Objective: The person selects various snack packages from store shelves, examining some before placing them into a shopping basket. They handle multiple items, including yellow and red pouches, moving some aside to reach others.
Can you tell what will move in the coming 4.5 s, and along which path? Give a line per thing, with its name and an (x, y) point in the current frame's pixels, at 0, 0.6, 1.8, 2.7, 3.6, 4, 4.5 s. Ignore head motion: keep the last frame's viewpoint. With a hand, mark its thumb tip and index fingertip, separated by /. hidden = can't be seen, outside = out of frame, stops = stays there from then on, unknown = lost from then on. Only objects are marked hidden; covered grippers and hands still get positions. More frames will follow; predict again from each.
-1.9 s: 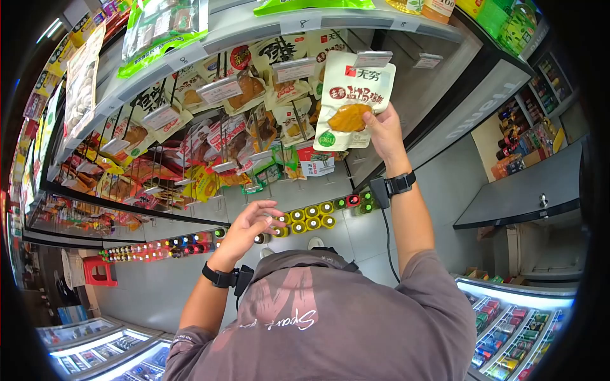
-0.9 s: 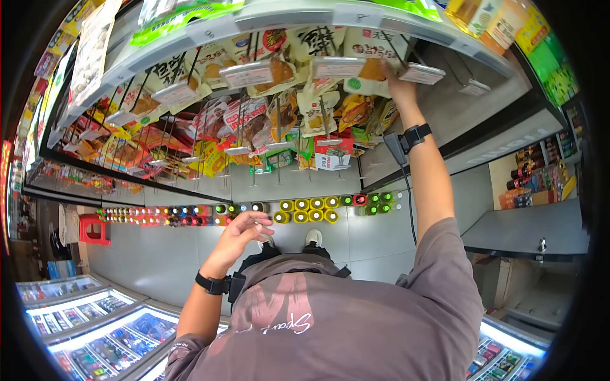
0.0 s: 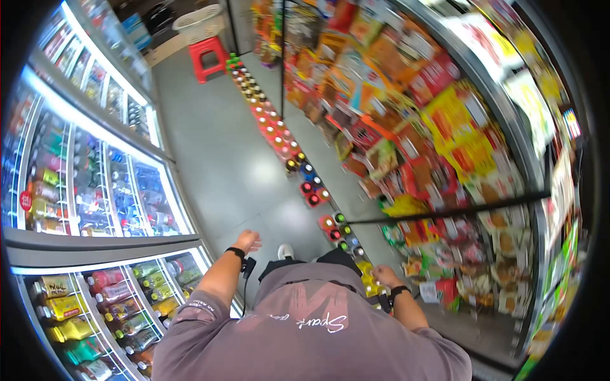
bunch of yellow salted duck leg pouches: hidden hidden (193, 8) (202, 33) (201, 30) (196, 23) (192, 2)
left hand: (259, 234)/(257, 234) (189, 211)/(190, 210) (172, 23)/(173, 24) (197, 35)/(198, 33) (199, 31)/(199, 30) (196, 25)/(197, 25) (191, 4)/(191, 4)
right hand: (371, 273)/(373, 273) (285, 137)/(286, 140) (235, 53)/(235, 54) (199, 37)/(200, 41) (198, 28)/(199, 31) (198, 28)/(200, 31) (198, 35)/(200, 38)

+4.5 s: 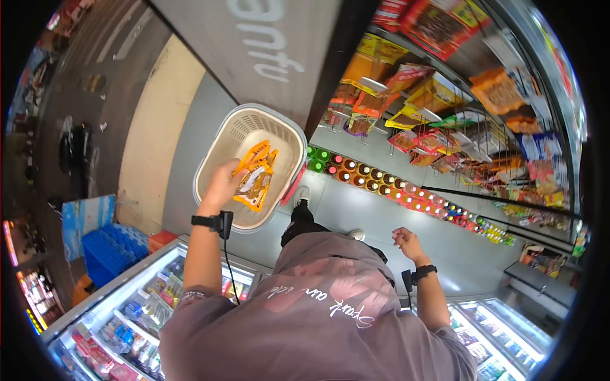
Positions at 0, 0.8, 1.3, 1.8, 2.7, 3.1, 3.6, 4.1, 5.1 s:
bunch of yellow salted duck leg pouches: (255, 175) (476, 295) (503, 294) (517, 286) (522, 256) (518, 242) (518, 235) (515, 235) (516, 243)
left hand: (245, 173)/(240, 171) (493, 284)/(493, 278) (512, 282)/(508, 283) (520, 283)/(518, 278) (523, 257)/(523, 243) (516, 241)/(517, 231) (516, 234)/(515, 224) (514, 232)/(512, 223) (511, 242)/(508, 228)
right hand: (395, 237)/(395, 235) (479, 308)/(482, 288) (494, 302)/(493, 296) (513, 293)/(512, 289) (524, 263)/(523, 254) (521, 251)/(520, 243) (525, 244)/(522, 238) (523, 236)/(521, 231) (522, 246)/(518, 232)

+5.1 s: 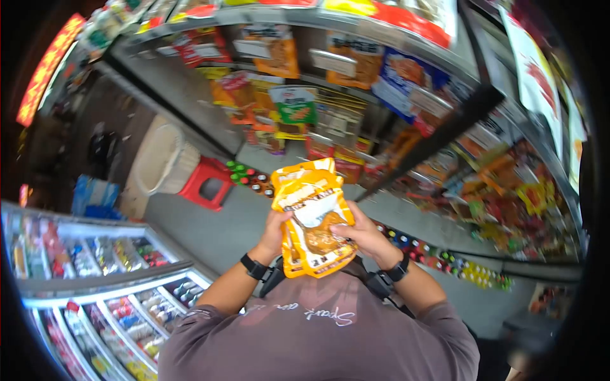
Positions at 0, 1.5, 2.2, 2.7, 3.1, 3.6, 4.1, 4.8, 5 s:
bunch of yellow salted duck leg pouches: (313, 219) (145, 176) (155, 159) (173, 163) (175, 160) (179, 164) (183, 165) (177, 159) (176, 158)
left hand: (290, 211)/(299, 195) (144, 180)/(146, 174) (151, 155)/(156, 156) (170, 166)/(169, 161) (175, 165)/(171, 161) (179, 168)/(176, 166) (180, 171)/(179, 164) (177, 163)/(179, 165) (177, 163)/(177, 164)
right hand: (332, 228)/(331, 206) (146, 173)/(151, 163) (226, 176)/(228, 178) (223, 229)/(227, 231) (219, 225)/(224, 227) (222, 229)/(226, 231) (220, 215)/(224, 217) (234, 216)/(238, 217) (240, 218)/(244, 219)

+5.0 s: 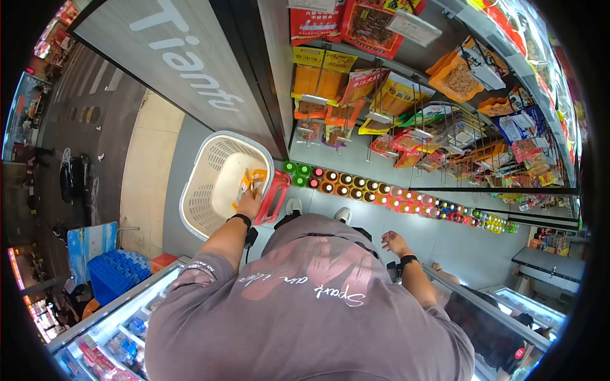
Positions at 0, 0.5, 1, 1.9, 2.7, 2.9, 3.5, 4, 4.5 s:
left hand: (260, 192)/(250, 192) (260, 197)/(244, 202) (260, 195)/(254, 198) (261, 198)/(246, 205) (261, 196)/(243, 197) (260, 196)/(243, 197) (262, 197)/(246, 194) (260, 194)/(248, 197) (260, 199)/(249, 201)
right hand: (384, 239)/(383, 237) (388, 237)/(385, 237) (391, 227)/(391, 229) (387, 238)/(386, 239) (384, 238)/(385, 239) (384, 238)/(385, 239) (384, 237)/(384, 238) (384, 239)/(384, 240) (385, 243)/(384, 244)

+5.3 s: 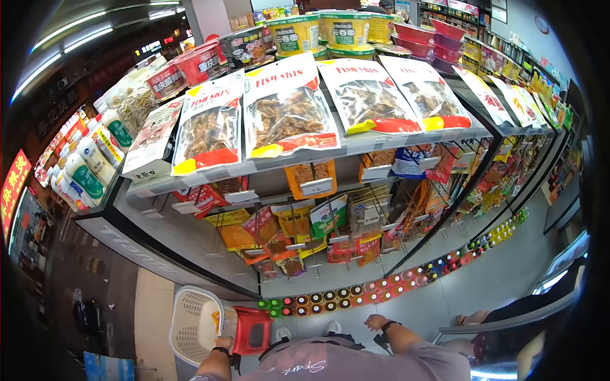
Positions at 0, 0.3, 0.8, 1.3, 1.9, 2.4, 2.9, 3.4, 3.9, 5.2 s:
bunch of yellow salted duck leg pouches: (216, 321) (216, 321) (216, 321) (216, 320) (224, 324) (225, 323) (223, 320) (199, 325) (187, 310) (236, 290)
left hand: (231, 339)/(227, 338) (240, 344)/(233, 344) (217, 333)/(209, 336) (218, 327)/(219, 332) (225, 331)/(223, 329) (225, 327)/(222, 330) (224, 323)/(221, 326) (194, 324)/(196, 325) (171, 305)/(177, 300) (211, 287)/(226, 281)
right hand: (364, 324)/(367, 325) (366, 324)/(368, 326) (358, 328)/(362, 329) (325, 328)/(328, 329) (331, 337)/(333, 340) (323, 336)/(326, 335) (322, 339)/(327, 338) (323, 336)/(326, 335) (265, 305)/(270, 301) (239, 292)/(243, 278)

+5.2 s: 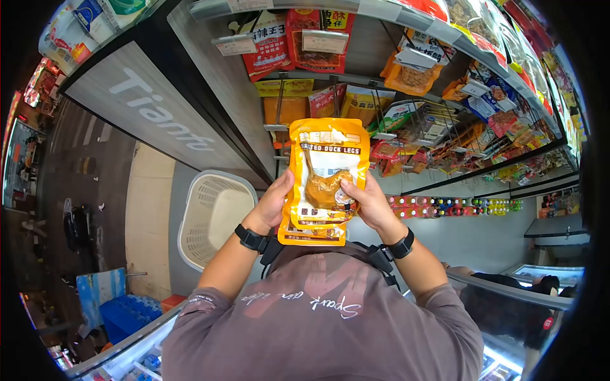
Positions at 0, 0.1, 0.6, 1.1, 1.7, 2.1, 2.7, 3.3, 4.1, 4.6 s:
bunch of yellow salted duck leg pouches: (325, 179) (322, 182) (318, 184) (318, 185) (327, 169) (312, 174) (304, 172) (305, 173) (311, 175) (332, 178)
left hand: (293, 172)/(311, 164) (290, 173)/(310, 167) (291, 184)/(300, 172) (297, 187)/(301, 174) (285, 173)/(289, 159) (287, 171)/(289, 158) (286, 173)/(285, 156) (298, 181)/(291, 156) (305, 184)/(298, 157) (292, 171)/(301, 159)
right hand: (345, 182)/(341, 163) (343, 180)/(341, 164) (345, 184)/(343, 175) (352, 181)/(350, 173) (387, 169)/(383, 155) (357, 173)/(354, 167) (345, 175)/(348, 175) (340, 181)/(343, 176) (336, 190)/(330, 182) (367, 194)/(358, 178)

